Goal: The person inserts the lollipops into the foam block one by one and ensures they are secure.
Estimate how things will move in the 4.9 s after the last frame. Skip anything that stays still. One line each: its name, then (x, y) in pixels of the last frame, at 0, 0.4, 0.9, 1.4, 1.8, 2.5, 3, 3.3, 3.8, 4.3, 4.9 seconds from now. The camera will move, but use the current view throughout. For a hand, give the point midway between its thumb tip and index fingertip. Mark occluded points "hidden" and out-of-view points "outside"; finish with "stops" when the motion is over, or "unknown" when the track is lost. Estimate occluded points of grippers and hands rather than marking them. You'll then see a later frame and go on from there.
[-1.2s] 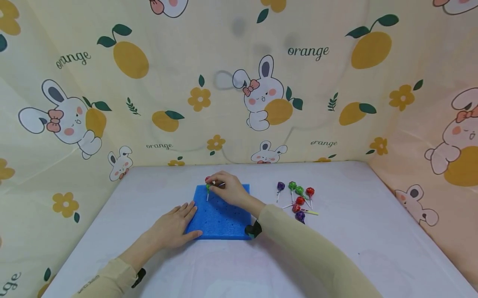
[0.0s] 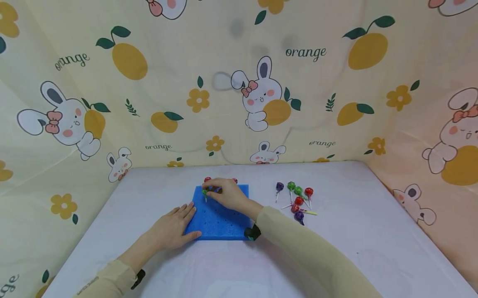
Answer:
right hand: (209, 190) (211, 190) (218, 189) (234, 186) (249, 184) (274, 182) (282, 182) stops

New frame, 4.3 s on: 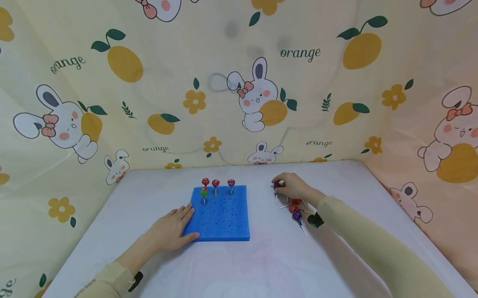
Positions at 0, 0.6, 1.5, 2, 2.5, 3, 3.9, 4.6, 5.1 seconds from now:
purple lollipop: (276, 188) (274, 187) (268, 182) (259, 181) (247, 181) (232, 183) (215, 189) (214, 192) (213, 194)
right hand: (277, 186) (278, 185) (272, 180) (263, 179) (250, 177) (236, 178) (218, 187) (217, 192) (215, 194)

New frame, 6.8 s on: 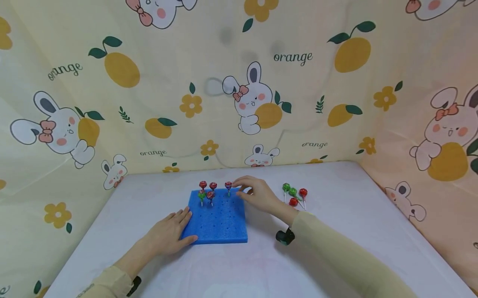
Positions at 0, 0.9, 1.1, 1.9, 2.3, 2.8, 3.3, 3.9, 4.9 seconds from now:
purple lollipop: (294, 216) (294, 216) (294, 216) (293, 217) (292, 218) (291, 218) (290, 214) (281, 209) (256, 199)
right hand: (239, 190) (283, 195) (290, 202) (295, 215) (294, 217) (294, 217) (292, 214) (285, 206) (260, 197)

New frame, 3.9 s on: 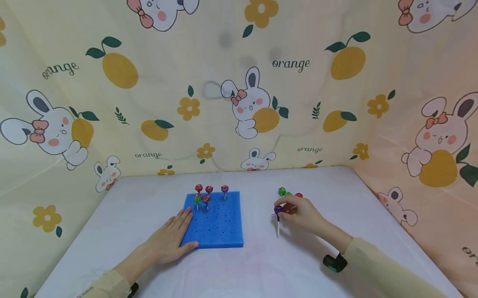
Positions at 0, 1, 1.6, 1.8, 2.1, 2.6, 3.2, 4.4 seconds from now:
purple lollipop: (278, 213) (254, 202) (238, 198) (232, 197) (225, 195) (220, 197) stops
right hand: (281, 210) (256, 200) (242, 194) (236, 193) (229, 192) (224, 194) (223, 196) (223, 199)

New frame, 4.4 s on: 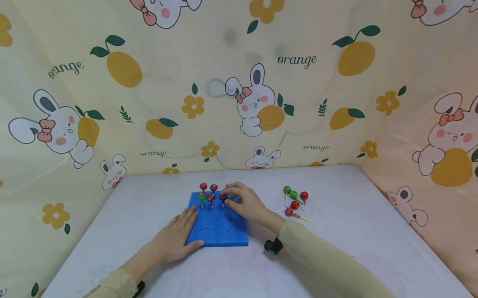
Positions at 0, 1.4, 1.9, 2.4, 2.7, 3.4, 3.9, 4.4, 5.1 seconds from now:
red lollipop with yellow stick: (290, 212) (290, 212) (290, 212) (289, 212) (289, 212) (289, 213) (288, 214) (286, 208) (265, 202)
right hand: (228, 198) (288, 202) (294, 209) (293, 211) (292, 212) (291, 215) (290, 215) (287, 207) (266, 201)

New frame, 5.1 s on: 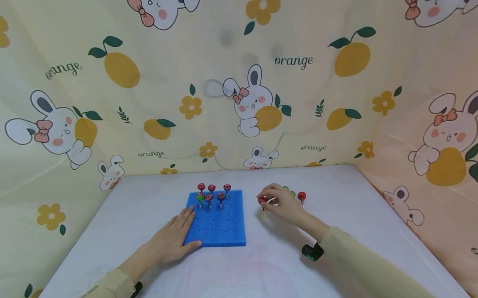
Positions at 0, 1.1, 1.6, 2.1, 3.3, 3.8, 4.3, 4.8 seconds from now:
red lollipop with yellow stick: (263, 202) (223, 202) (212, 204) (202, 206) (197, 211) stops
right hand: (264, 201) (225, 203) (212, 204) (204, 206) (201, 210) (200, 210) (201, 210) (204, 207)

